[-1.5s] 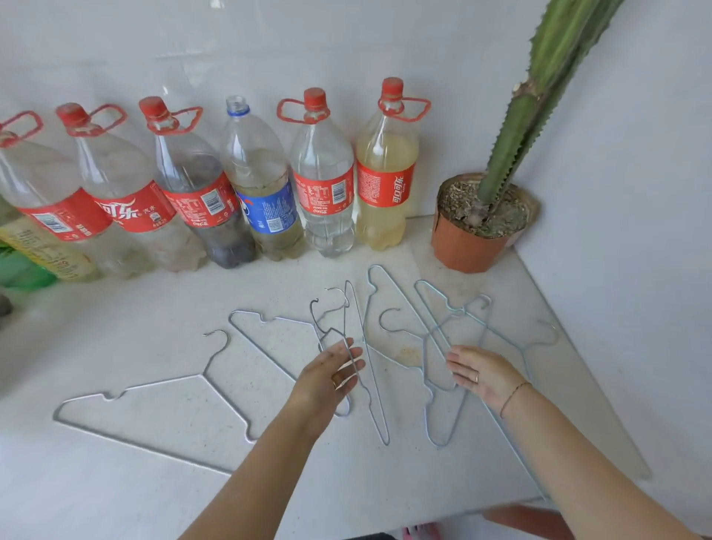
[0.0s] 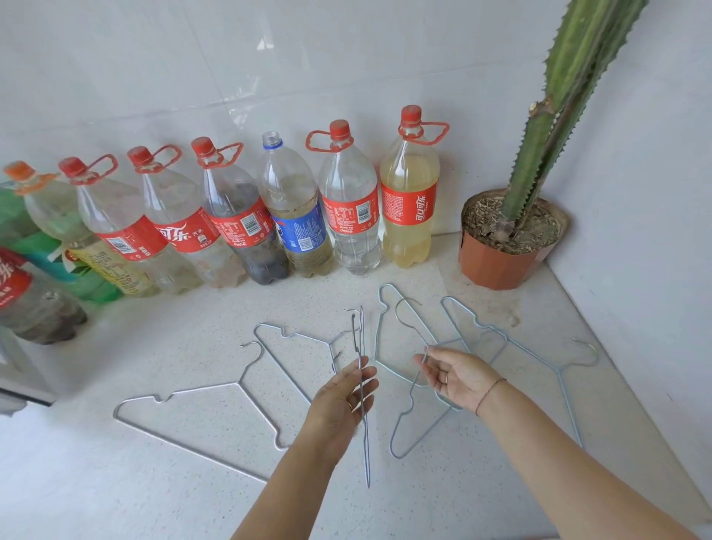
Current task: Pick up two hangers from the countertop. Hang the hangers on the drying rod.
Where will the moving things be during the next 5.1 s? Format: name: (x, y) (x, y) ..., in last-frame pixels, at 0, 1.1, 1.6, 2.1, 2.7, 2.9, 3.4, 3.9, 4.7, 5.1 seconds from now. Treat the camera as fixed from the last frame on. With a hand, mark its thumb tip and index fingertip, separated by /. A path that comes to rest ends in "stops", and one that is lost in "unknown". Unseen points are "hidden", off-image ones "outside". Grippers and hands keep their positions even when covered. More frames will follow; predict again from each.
small blue wire hanger: (445, 387) outside hidden hidden hidden hidden hidden hidden hidden hidden

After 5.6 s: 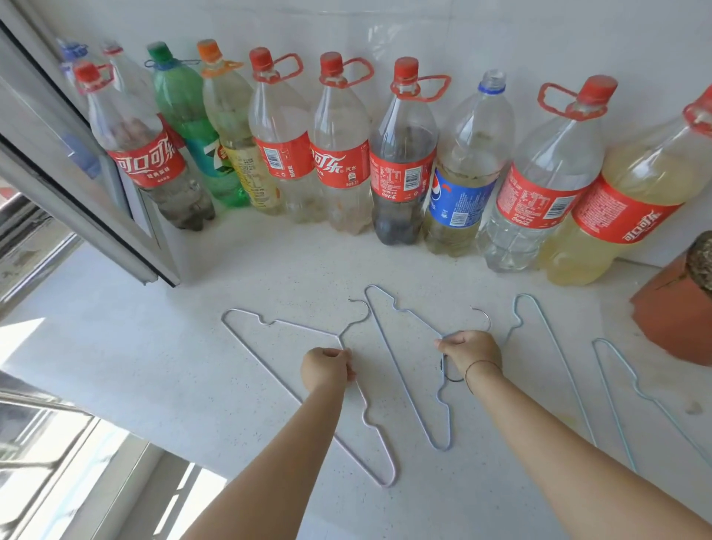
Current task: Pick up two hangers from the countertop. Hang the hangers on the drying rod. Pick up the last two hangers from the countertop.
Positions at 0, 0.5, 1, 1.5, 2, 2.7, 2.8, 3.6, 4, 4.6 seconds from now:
large pale pink wire hanger: (315, 376) (316, 385) (322, 405) outside hidden hidden hidden hidden hidden hidden
small lavender wire hanger: (416, 359) (413, 360) (411, 371) (175, 412) hidden hidden hidden hidden hidden hidden
left hand: (345, 351)/(347, 358) (344, 359)/(345, 367) (299, 366)/(309, 374) outside unknown
right hand: (434, 340)/(438, 344) (430, 336)/(440, 346) (388, 348)/(387, 343) (125, 379)/(103, 366) unknown

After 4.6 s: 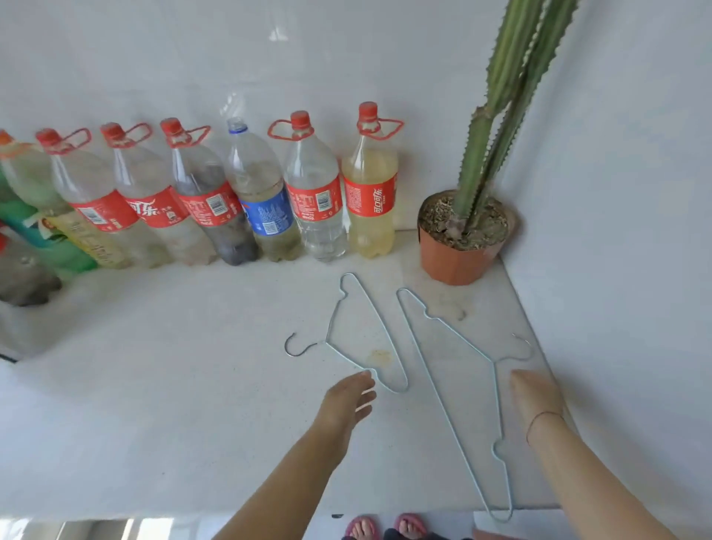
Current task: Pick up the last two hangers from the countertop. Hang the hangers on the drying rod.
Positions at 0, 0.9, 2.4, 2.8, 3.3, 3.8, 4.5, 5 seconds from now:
small light teal wire hanger: (362, 332) (363, 332) (392, 307) (386, 293) (379, 302) (336, 324) outside hidden
large light teal wire hanger: (465, 390) (440, 379) (437, 376) (436, 376) (433, 378) (421, 364) (2, 293) hidden
left hand: (372, 377)/(375, 377) (350, 354)/(353, 351) (383, 339)/(386, 342) (375, 311)/(380, 312) (363, 316)/(366, 311) (316, 316)/(327, 307) outside unknown
right hand: (509, 372)/(510, 375) (426, 344)/(414, 343) (434, 332)/(415, 340) (430, 335)/(417, 341) (431, 350)/(424, 354) (404, 354)/(395, 330) outside unknown

